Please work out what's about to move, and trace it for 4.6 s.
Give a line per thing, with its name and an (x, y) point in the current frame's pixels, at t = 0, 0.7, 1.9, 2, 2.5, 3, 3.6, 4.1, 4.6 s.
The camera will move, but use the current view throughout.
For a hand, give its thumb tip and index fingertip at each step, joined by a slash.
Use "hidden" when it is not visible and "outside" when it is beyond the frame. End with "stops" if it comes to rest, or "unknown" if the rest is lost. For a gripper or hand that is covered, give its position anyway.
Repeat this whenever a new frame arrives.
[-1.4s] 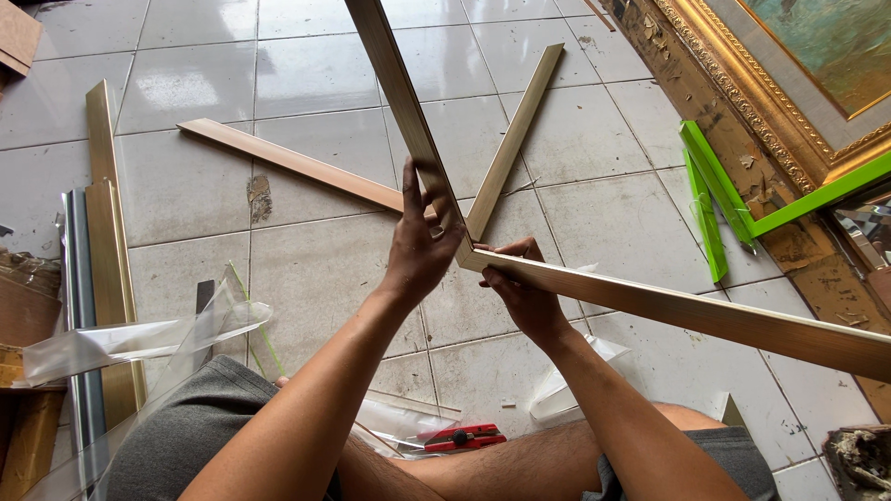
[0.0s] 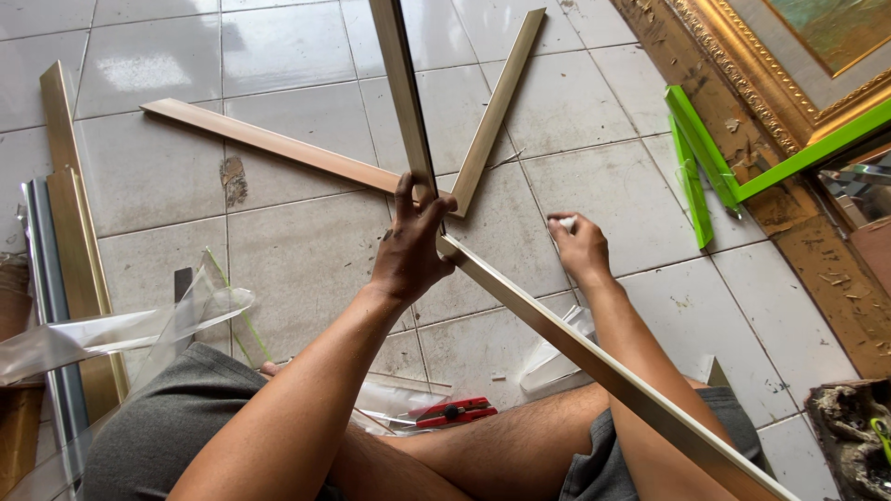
gold frame molding strip: (610, 373) (595, 373) (590, 369) (590, 369) (590, 367) (591, 368) (592, 367) (593, 362) (594, 359)
small white glue bottle: (565, 224) (497, 238) (487, 238) (487, 238) (486, 237) (487, 238) (517, 218) (540, 237) (544, 237)
right hand: (551, 222)/(550, 218) (480, 252)/(481, 243) (476, 252)/(472, 243) (477, 252)/(472, 243) (476, 251)/(471, 244) (478, 249)/(471, 243) (506, 222)/(505, 212) (536, 248)/(534, 229) (476, 285)/(477, 230)

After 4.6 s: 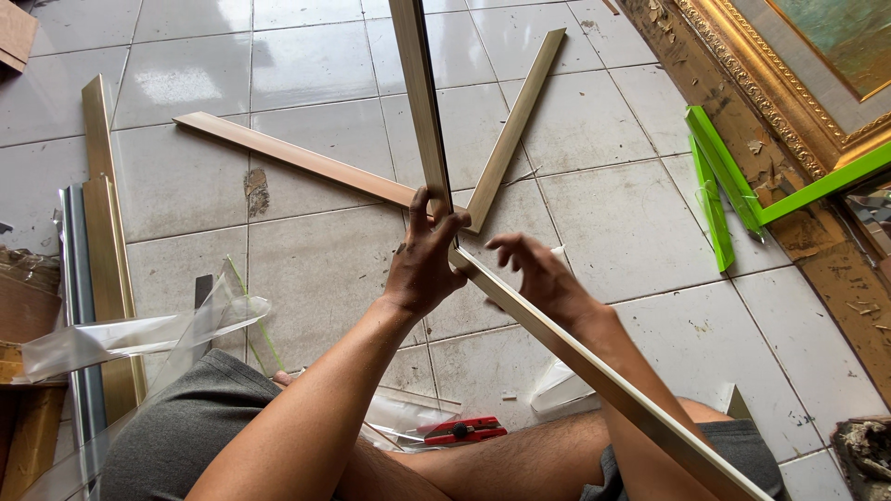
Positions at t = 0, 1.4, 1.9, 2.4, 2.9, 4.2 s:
gold frame molding strip: (422, 100) (370, 103) (370, 99) (370, 99) (370, 96) (459, 78)
gold frame molding strip: (607, 381) (662, 307) (661, 309) (660, 309) (661, 310) (682, 252)
left hand: (461, 273)/(468, 225) (460, 270)/(450, 219) (461, 272)/(451, 220) (461, 271)/(451, 219) (460, 272)/(451, 220) (493, 270)/(485, 183)
right hand: (489, 301)/(491, 246) (473, 269)/(466, 243) (473, 273)/(465, 246) (473, 273)/(465, 246) (473, 275)/(464, 247) (502, 238)/(504, 218)

